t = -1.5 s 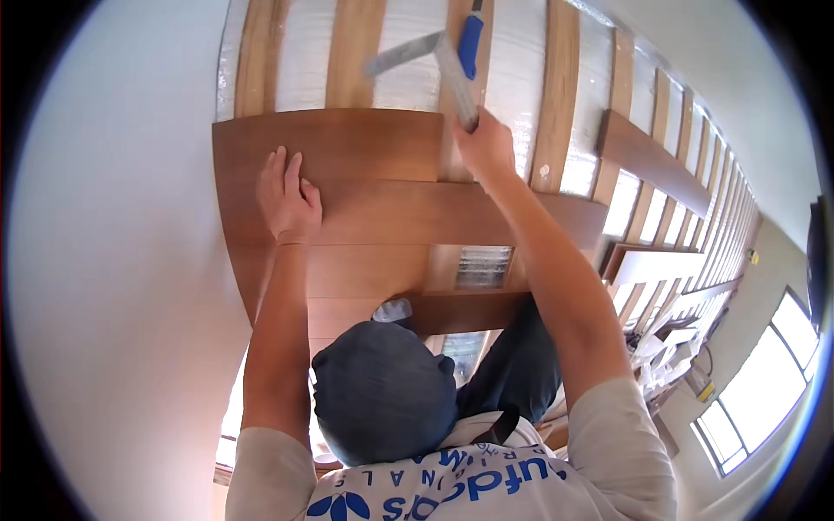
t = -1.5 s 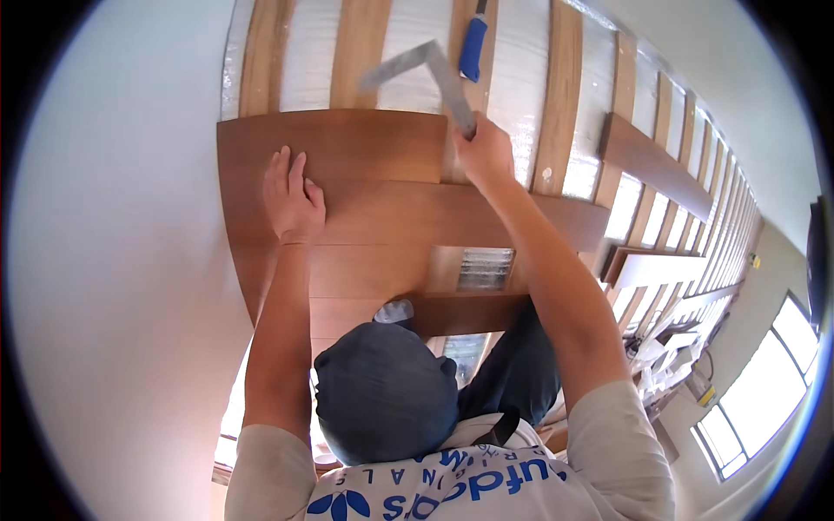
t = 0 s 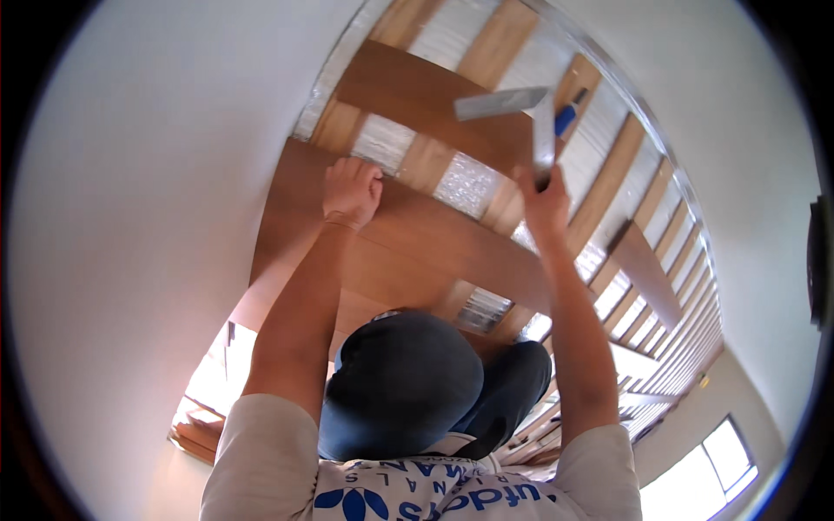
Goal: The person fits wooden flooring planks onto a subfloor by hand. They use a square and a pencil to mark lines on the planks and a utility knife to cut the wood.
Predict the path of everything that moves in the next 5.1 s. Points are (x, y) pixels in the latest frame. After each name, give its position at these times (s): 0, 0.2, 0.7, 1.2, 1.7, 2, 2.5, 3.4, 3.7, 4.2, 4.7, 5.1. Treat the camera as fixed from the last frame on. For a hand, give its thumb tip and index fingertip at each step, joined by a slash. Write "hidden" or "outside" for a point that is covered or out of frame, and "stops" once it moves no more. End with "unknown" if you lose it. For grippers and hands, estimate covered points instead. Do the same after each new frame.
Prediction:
metal try square: (543, 115) (496, 203) (461, 236) (462, 237) (448, 230) (457, 235) stops
red pencil: hidden hidden hidden hidden (559, 405) (559, 405) (564, 388) (570, 365) (562, 355) (558, 360) (548, 350) (506, 290)
left hand: (374, 179)/(376, 178) (374, 171)/(378, 170) (450, 202)/(459, 186) (452, 200)/(462, 188) (442, 196)/(451, 184) (446, 199)/(456, 187) (448, 201)/(457, 201) (436, 202)/(454, 204) stops
right hand: (514, 171)/(532, 165) (472, 250)/(488, 245) (438, 281)/(454, 270) (527, 339)/(535, 328) (583, 398)/(588, 392) (612, 481)/(629, 474) (513, 386)/(505, 387) (564, 366)/(569, 357) (561, 358)/(568, 348) (556, 356)/(564, 348) (549, 350)/(552, 338) (504, 302)/(512, 287)

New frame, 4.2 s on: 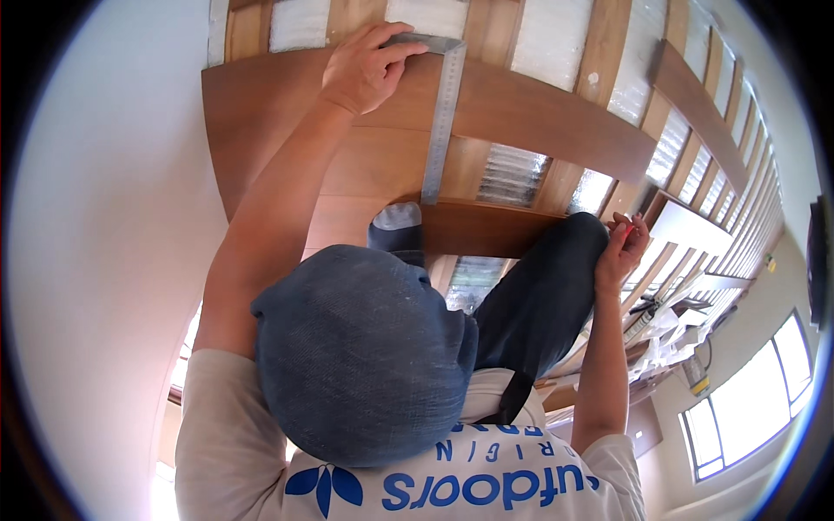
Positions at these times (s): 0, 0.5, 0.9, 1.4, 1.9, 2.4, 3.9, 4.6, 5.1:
metal try square: (448, 89) (444, 89) (443, 90) (449, 88) (450, 87) (420, 84) (407, 106) stops
short brown floor plank: outside outside outside outside outside outside (346, 3) (339, 13) (335, 14)
red pencil: (625, 229) (609, 216) (523, 136) (468, 100) (469, 100) (469, 177) hidden (517, 173) (517, 173)
left hand: (398, 59)/(422, 52) (392, 57)/(417, 50) (396, 61)/(420, 53) (397, 63)/(420, 54) (398, 64)/(419, 56) (373, 75)/(379, 67) (291, 71)/(289, 58) outside outside
right hand: (621, 225)/(629, 213) (610, 216)/(610, 200) (526, 152)/(529, 128) (461, 116)/(469, 87) (465, 119)/(470, 91) (478, 202)/(480, 182) (488, 23)/(488, 13) (469, 33)/(496, 34) (467, 37)/(492, 37)

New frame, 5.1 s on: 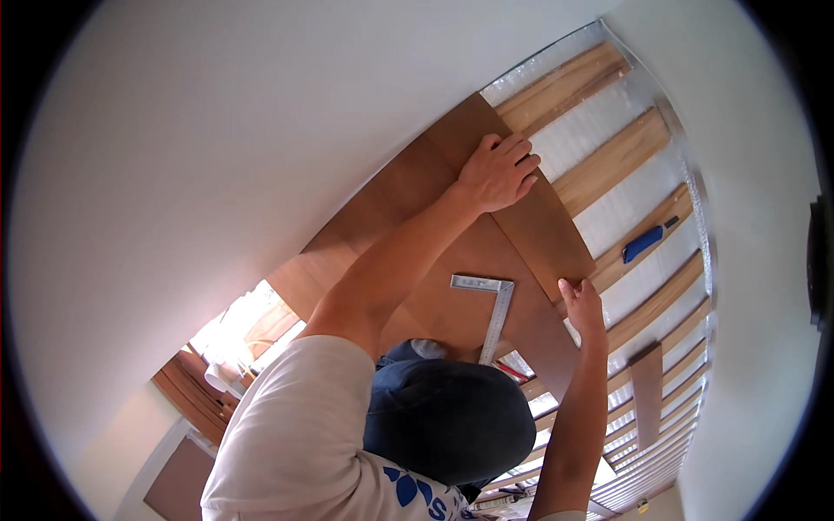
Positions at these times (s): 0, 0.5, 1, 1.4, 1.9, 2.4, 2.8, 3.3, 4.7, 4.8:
left hand: (533, 178)/(535, 163) (519, 177)/(529, 154) (518, 174)/(529, 152) (505, 210)/(519, 174) (500, 215)/(517, 185) (493, 213)/(513, 186) (487, 209)/(510, 183) (483, 213)/(506, 187) (477, 204)/(499, 178) (465, 215)/(485, 187)
right hand: (562, 280)/(572, 286) (571, 268)/(595, 254) (566, 268)/(588, 256) (568, 277)/(592, 259) (555, 270)/(551, 252) (555, 269)/(548, 250) (550, 274)/(543, 251) (548, 276)/(543, 253) (491, 233)/(528, 214) (495, 231)/(531, 213)

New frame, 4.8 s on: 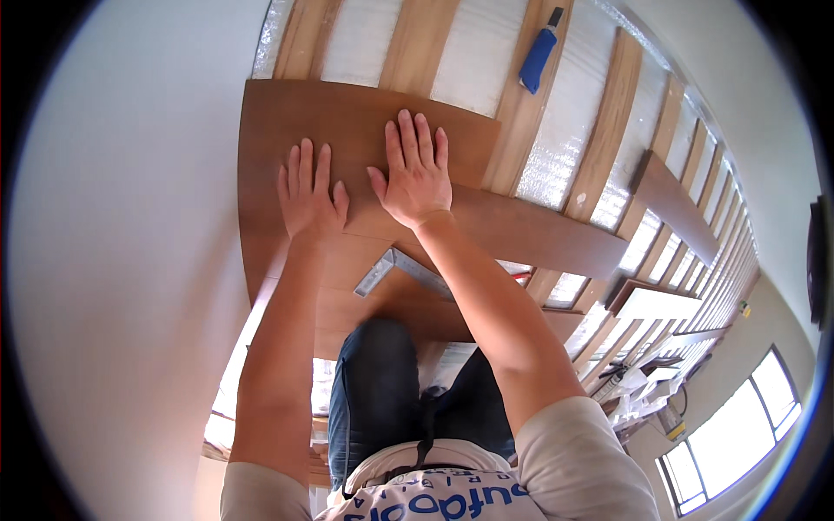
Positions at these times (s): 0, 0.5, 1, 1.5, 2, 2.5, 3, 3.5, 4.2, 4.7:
red pencil: (519, 275) (519, 275) (523, 282) (510, 187) (505, 181) (507, 179) (501, 178) (497, 176) (489, 173) (504, 172)
left hand: (334, 180)/(327, 143) (337, 184)/(327, 147) (347, 185)/(336, 151) (351, 184)/(341, 150) (347, 181)/(337, 150) (348, 180)/(337, 151) (346, 182)/(336, 150) (336, 177)/(330, 146) (327, 219)/(318, 189) (327, 264)/(315, 236)
right hand: (372, 170)/(392, 126) (523, 271)/(519, 259) (520, 279)/(519, 274) (493, 195)/(497, 178) (486, 190)/(487, 172) (487, 189)/(487, 171) (482, 192)/(483, 174) (475, 192)/(476, 174) (472, 192)/(471, 176) (485, 187)/(483, 168)

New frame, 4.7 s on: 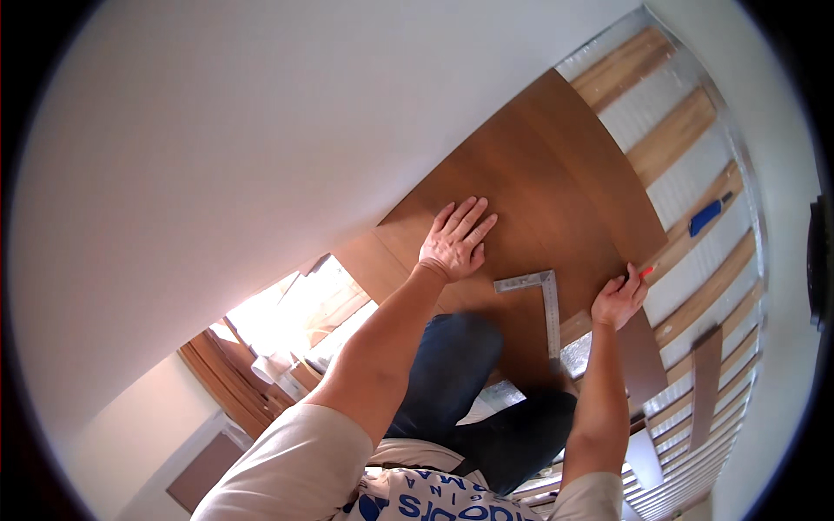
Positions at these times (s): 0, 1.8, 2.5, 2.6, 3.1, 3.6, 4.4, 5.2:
short brown floor plank: (605, 169) (605, 169) (605, 169) (605, 169) (605, 169) (605, 169) (605, 169) (620, 194)
red pencil: (640, 276) (639, 278) (636, 271) (637, 274) (638, 272) (636, 277) (617, 268) (612, 269)
left hand: (476, 243)/(491, 215) (476, 244)/(492, 217) (468, 239)/(483, 211) (467, 239)/(483, 211) (468, 241)/(484, 212) (471, 244)/(486, 215) (465, 241)/(478, 211) (592, 159)/(614, 142)
right hand: (620, 277)/(629, 263) (619, 279)/(630, 266) (615, 275)/(625, 264) (614, 276)/(625, 265) (614, 276)/(624, 265) (615, 279)/(626, 266) (599, 280)/(606, 269) (595, 287)/(601, 276)

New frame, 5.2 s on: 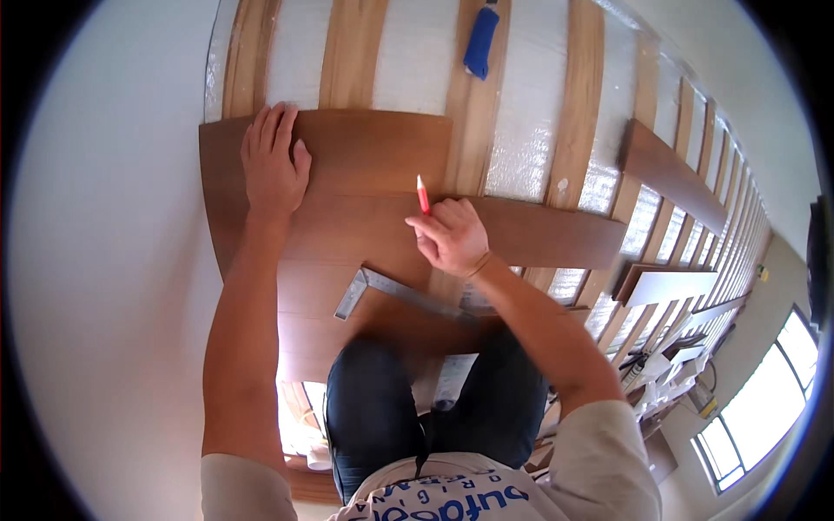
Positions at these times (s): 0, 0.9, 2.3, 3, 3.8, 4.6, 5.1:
short brown floor plank: (332, 151) (216, 216) stops
red pencil: (424, 201) (377, 133) hidden hidden (194, 184) (186, 149) (193, 185)
left hand: (298, 141)/(295, 106) (317, 202)/(296, 165) stops
right hand: (424, 232)/(415, 222) (355, 138)/(339, 122) (192, 188)/(195, 179) (191, 189)/(193, 180) (191, 181)/(193, 173) (185, 146)/(190, 137) (192, 181)/(191, 172)

